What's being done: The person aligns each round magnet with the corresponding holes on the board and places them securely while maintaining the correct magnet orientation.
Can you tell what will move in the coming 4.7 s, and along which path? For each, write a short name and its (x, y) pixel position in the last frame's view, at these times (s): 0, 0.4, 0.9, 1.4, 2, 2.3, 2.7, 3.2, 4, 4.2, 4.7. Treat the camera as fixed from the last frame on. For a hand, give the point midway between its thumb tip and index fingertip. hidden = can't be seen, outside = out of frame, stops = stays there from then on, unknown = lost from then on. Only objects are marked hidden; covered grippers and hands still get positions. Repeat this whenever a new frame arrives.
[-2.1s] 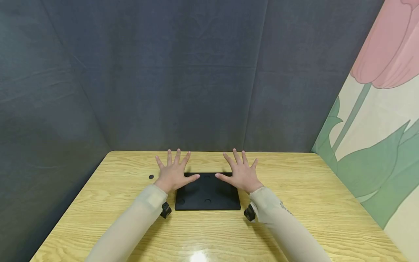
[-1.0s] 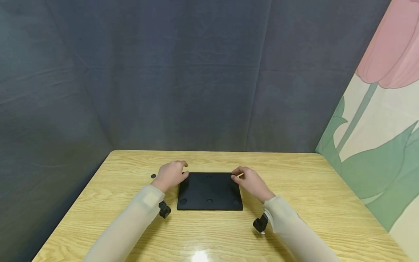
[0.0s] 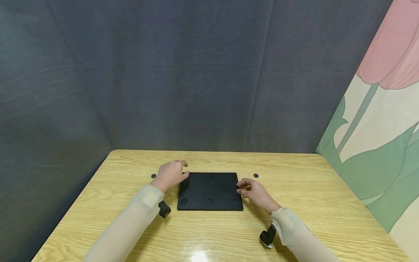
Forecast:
left hand: (193, 169) (192, 169) (192, 170) (187, 168) (175, 162) (167, 157) (158, 158) (157, 164) (157, 169) (158, 170) (159, 173)

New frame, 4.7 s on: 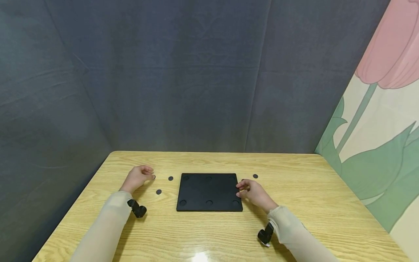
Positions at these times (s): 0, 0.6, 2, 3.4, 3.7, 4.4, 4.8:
small round dark magnet: (153, 177) (153, 177) (153, 176) (169, 172) (176, 176) (181, 189) (182, 197)
left hand: (159, 174) (158, 176) (157, 178) (174, 173) (181, 177) (186, 190) (187, 198)

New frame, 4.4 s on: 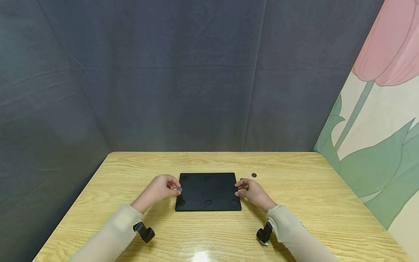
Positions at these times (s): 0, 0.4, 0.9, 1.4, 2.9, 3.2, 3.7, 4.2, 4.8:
small round dark magnet: (179, 189) (180, 197) (182, 200) stops
left hand: (184, 190) (186, 198) (187, 202) (187, 202) (187, 203) (187, 203) (188, 204) (188, 202) (182, 185)

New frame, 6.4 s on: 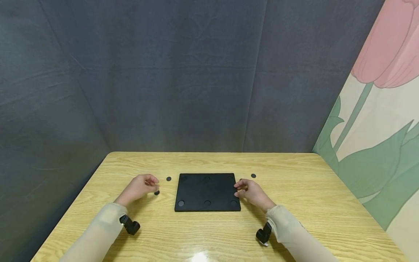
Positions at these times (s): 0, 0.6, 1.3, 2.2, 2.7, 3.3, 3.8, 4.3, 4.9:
small round dark magnet: (156, 193) (157, 192) (157, 192) (157, 192) (157, 192) (157, 192) (158, 189) (161, 183) (173, 177)
left hand: (163, 186) (163, 191) (162, 194) (162, 194) (161, 194) (162, 194) (163, 191) (166, 185) (178, 178)

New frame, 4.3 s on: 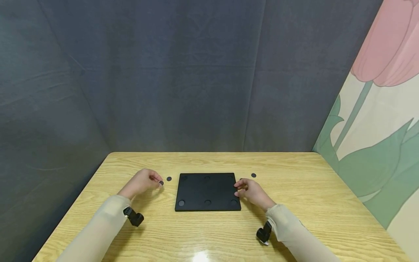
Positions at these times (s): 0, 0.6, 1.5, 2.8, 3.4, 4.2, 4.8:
small round dark magnet: (161, 183) (173, 177) (183, 172) (184, 177) stops
left hand: (166, 184) (178, 178) (188, 173) (189, 178) stops

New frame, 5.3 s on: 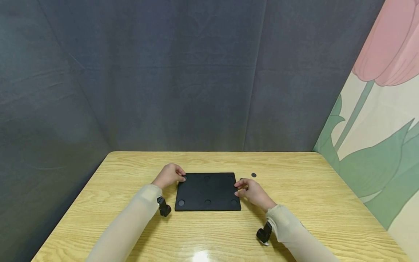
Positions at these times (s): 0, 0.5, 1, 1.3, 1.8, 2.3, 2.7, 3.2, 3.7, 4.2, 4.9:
left hand: (190, 178) (187, 172) (178, 170) (176, 172) (175, 176) (175, 177) stops

